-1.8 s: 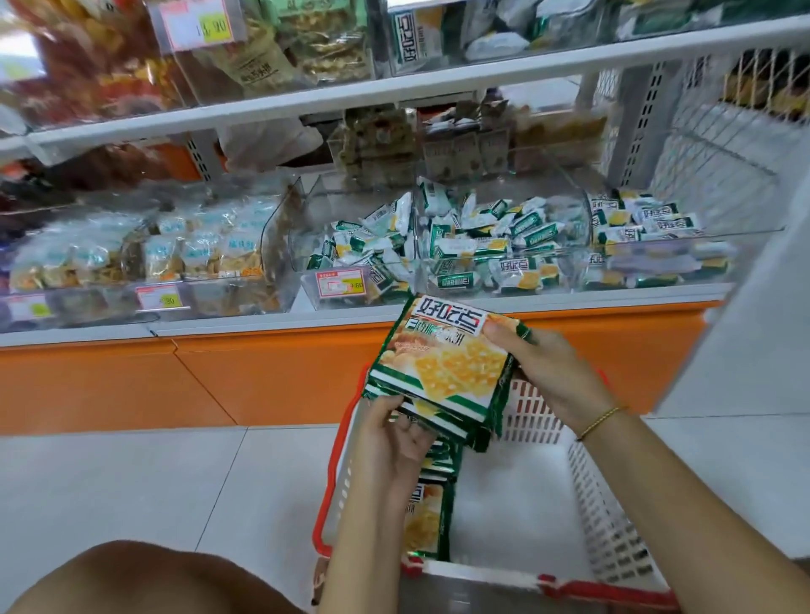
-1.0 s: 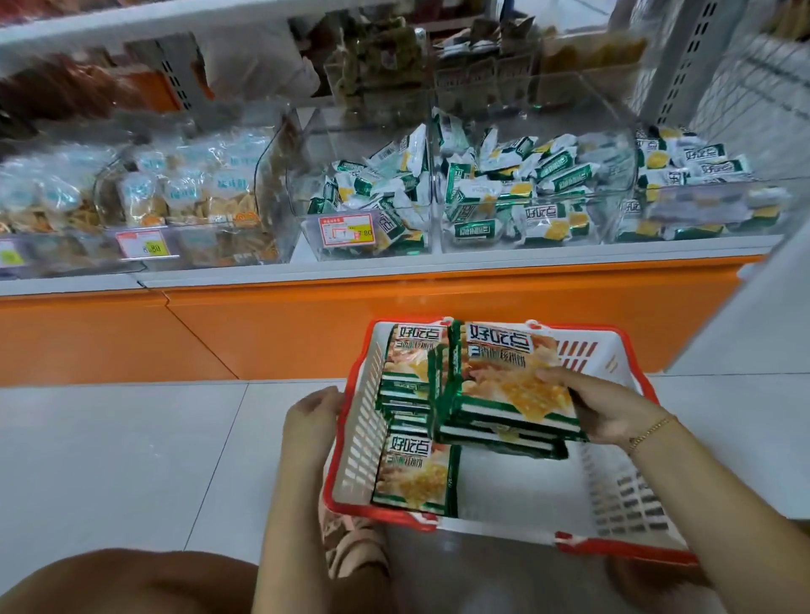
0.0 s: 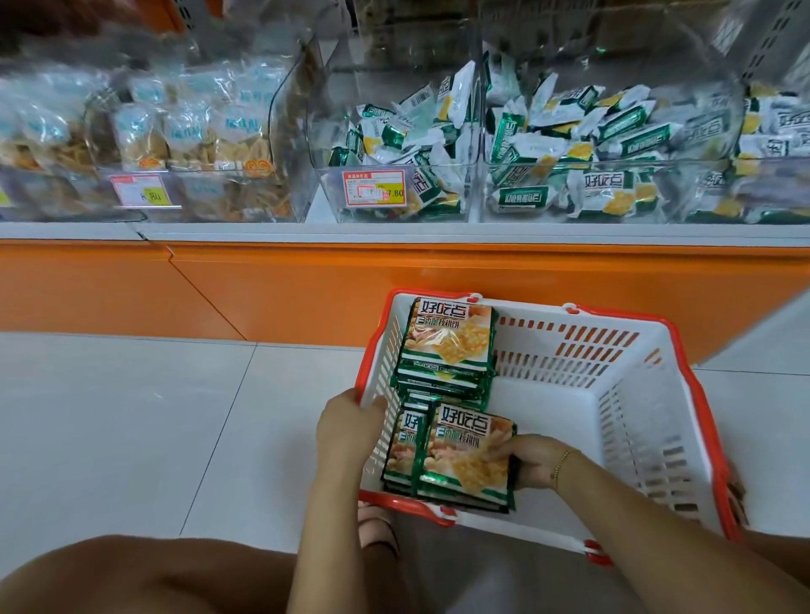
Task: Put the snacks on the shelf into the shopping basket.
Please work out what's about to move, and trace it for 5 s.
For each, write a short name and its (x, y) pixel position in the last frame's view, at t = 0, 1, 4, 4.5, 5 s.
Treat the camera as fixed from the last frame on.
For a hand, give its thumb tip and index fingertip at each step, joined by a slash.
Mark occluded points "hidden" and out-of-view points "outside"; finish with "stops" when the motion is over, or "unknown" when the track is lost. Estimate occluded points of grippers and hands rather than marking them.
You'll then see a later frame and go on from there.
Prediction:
stack of large green biscuit packs: (466, 456) (488, 490) stops
left hand: (378, 394)/(371, 391) (409, 318)/(410, 327) outside outside outside
right hand: (483, 471)/(474, 454) (510, 366)/(522, 382) outside outside unknown

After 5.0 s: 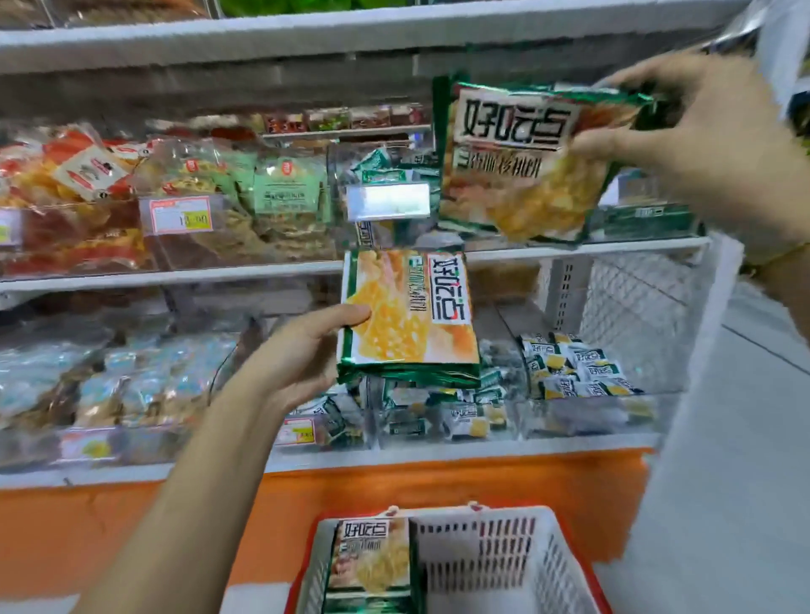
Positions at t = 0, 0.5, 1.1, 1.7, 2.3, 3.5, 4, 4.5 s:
large green biscuit pack: (408, 314) (434, 482) (397, 603) outside outside hidden hidden hidden
large green biscuit pack: (532, 162) (522, 437) (419, 555) (416, 588) outside hidden hidden hidden
left hand: (374, 316)/(392, 313) (422, 504)/(417, 483) outside/(421, 601) outside outside (453, 230)/(448, 209) (483, 200)/(489, 161) (491, 190)/(491, 179)
right hand: (561, 147)/(585, 101) (542, 396)/(525, 387) (446, 551)/(479, 523) (440, 595)/(436, 584) outside (562, 166)/(574, 161) (580, 155)/(603, 119) (595, 137)/(612, 115)

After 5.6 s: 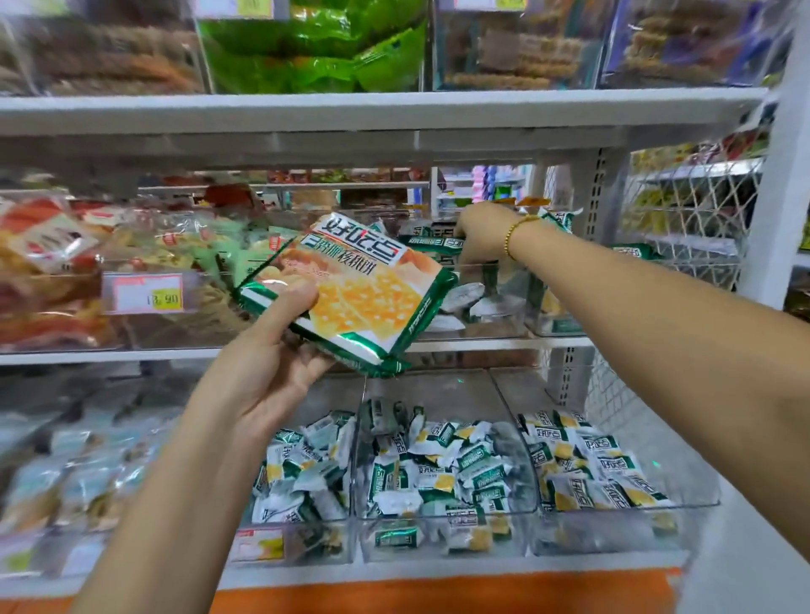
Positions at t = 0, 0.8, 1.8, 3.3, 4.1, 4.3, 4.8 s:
large green biscuit pack: (348, 291) (395, 588) outside outside hidden hidden hidden
large green biscuit pack: (437, 244) (458, 417) outside outside stops
large green biscuit pack: (612, 253) (612, 253) (612, 253) (612, 253) (612, 253) (597, 248) (671, 177)
left hand: (318, 286)/(325, 286) (392, 564)/(373, 569) outside (364, 465)/(334, 524) (540, 291)/(541, 260) (553, 271)/(551, 259) (596, 217)/(578, 193)
right hand: (461, 255)/(465, 241) (529, 397)/(502, 391) outside (482, 485)/(528, 519) (632, 266)/(612, 236) (617, 253)/(596, 233) (678, 150)/(678, 118)

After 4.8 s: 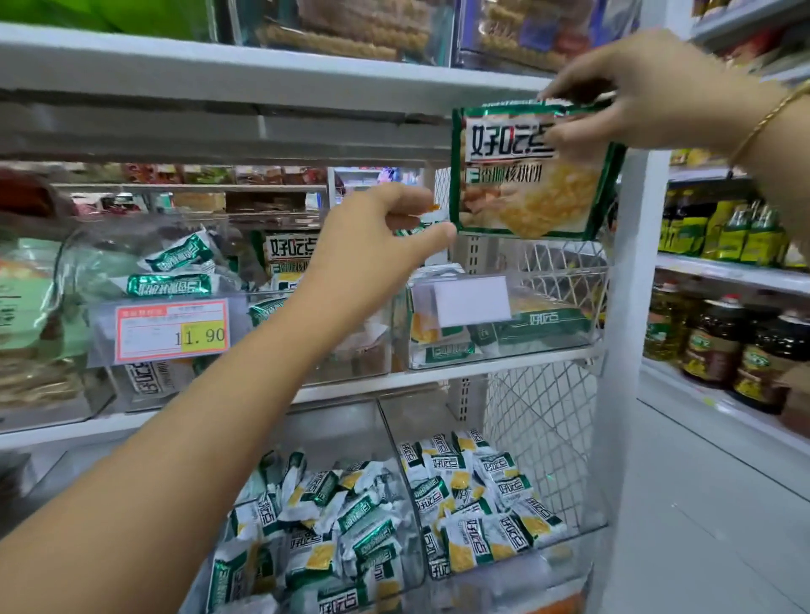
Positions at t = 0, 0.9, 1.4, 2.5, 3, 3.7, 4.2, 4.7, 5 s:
large green biscuit pack: (534, 171) (368, 215) (373, 228) hidden hidden outside outside outside outside
large green biscuit pack: (542, 324) (542, 324) (541, 315) hidden hidden outside outside outside outside
left hand: (456, 220)/(436, 191) (321, 191)/(334, 205) (328, 208)/(339, 221) unknown
right hand: (543, 142)/(541, 106) (504, 263)/(508, 260) (459, 276)/(488, 279) unknown

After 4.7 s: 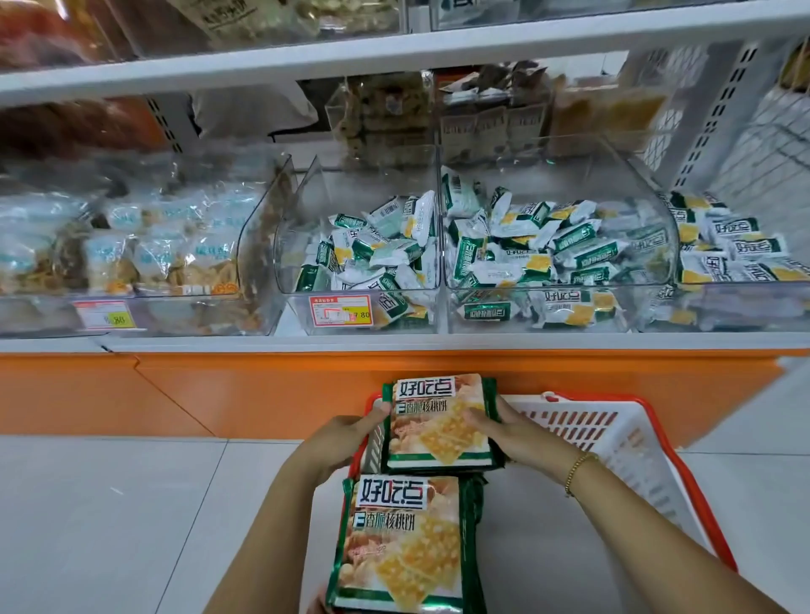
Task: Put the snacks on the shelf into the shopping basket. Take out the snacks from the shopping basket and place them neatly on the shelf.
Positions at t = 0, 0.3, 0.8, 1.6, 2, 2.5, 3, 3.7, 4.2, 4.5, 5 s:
large green biscuit pack: (440, 461) (407, 467) (413, 467) (420, 470) stops
large green biscuit pack: (438, 419) (405, 422) (413, 421) stops
handful of small green-white snack packets: hidden hidden hidden hidden (495, 263) (504, 256) (549, 219) (646, 200) (600, 465) (591, 569) (592, 573)
handful of small green-white snack packets: (418, 218) (418, 218) (418, 218) (418, 218) (418, 218) (418, 218) (419, 219) (387, 168) (560, 493) (548, 595) (550, 583)
left hand: (393, 403)/(385, 435) (398, 405)/(388, 410) (394, 408)/(384, 427) (421, 300)/(406, 270) (426, 326)/(403, 268) (459, 324)/(445, 274) (425, 248)/(420, 181) (412, 212)/(379, 154) (584, 526)/(535, 461) (567, 595)/(516, 540) (611, 502)/(590, 493)
right hand: (459, 403)/(460, 386) (449, 389)/(461, 385) (451, 391)/(446, 412) (458, 257)/(464, 182) (485, 278)/(446, 226) (497, 280)/(485, 239) (529, 243)/(542, 209) (608, 228)/(618, 196) (577, 464)/(583, 465) (582, 566)/(597, 570) (585, 452)/(604, 474)

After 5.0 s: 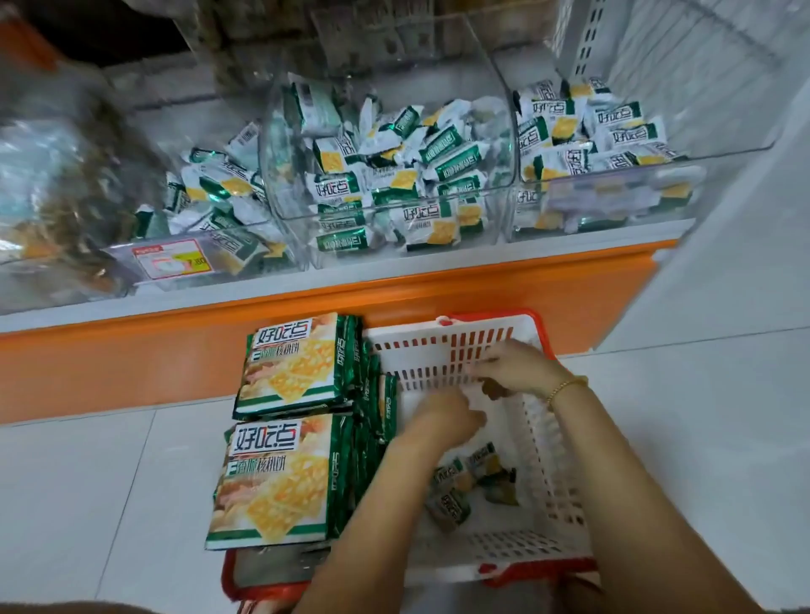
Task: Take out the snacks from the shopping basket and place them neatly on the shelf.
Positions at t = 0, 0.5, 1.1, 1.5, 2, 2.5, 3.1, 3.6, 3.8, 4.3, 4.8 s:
handful of small green-white snack packets: hidden (381, 135) (384, 136) (370, 99) (375, 127) (376, 156) (377, 151) (366, 137) (364, 139) (369, 128) (427, 229)
handful of small green-white snack packets: hidden (227, 190) (248, 200) (241, 173) (259, 174) (262, 192) (251, 183) (183, 166) (208, 165) (240, 177) (284, 171)
left hand: (485, 410)/(473, 403) (206, 181)/(197, 170) (256, 225)/(270, 199) (261, 179)/(208, 166) (266, 195)/(254, 154) (255, 217)/(270, 172) (257, 201)/(253, 167) (188, 158)/(175, 171) (213, 146)/(189, 166) (252, 180)/(238, 166) (299, 190)/(290, 142)
right hand: (463, 367)/(480, 385) (397, 166)/(394, 128) (376, 203)/(387, 167) (352, 85)/(398, 94) (356, 137)/(376, 131) (362, 154)/(350, 126) (363, 169)/(352, 129) (349, 147)/(344, 103) (346, 147)/(346, 105) (348, 138)/(351, 88) (407, 245)/(399, 169)

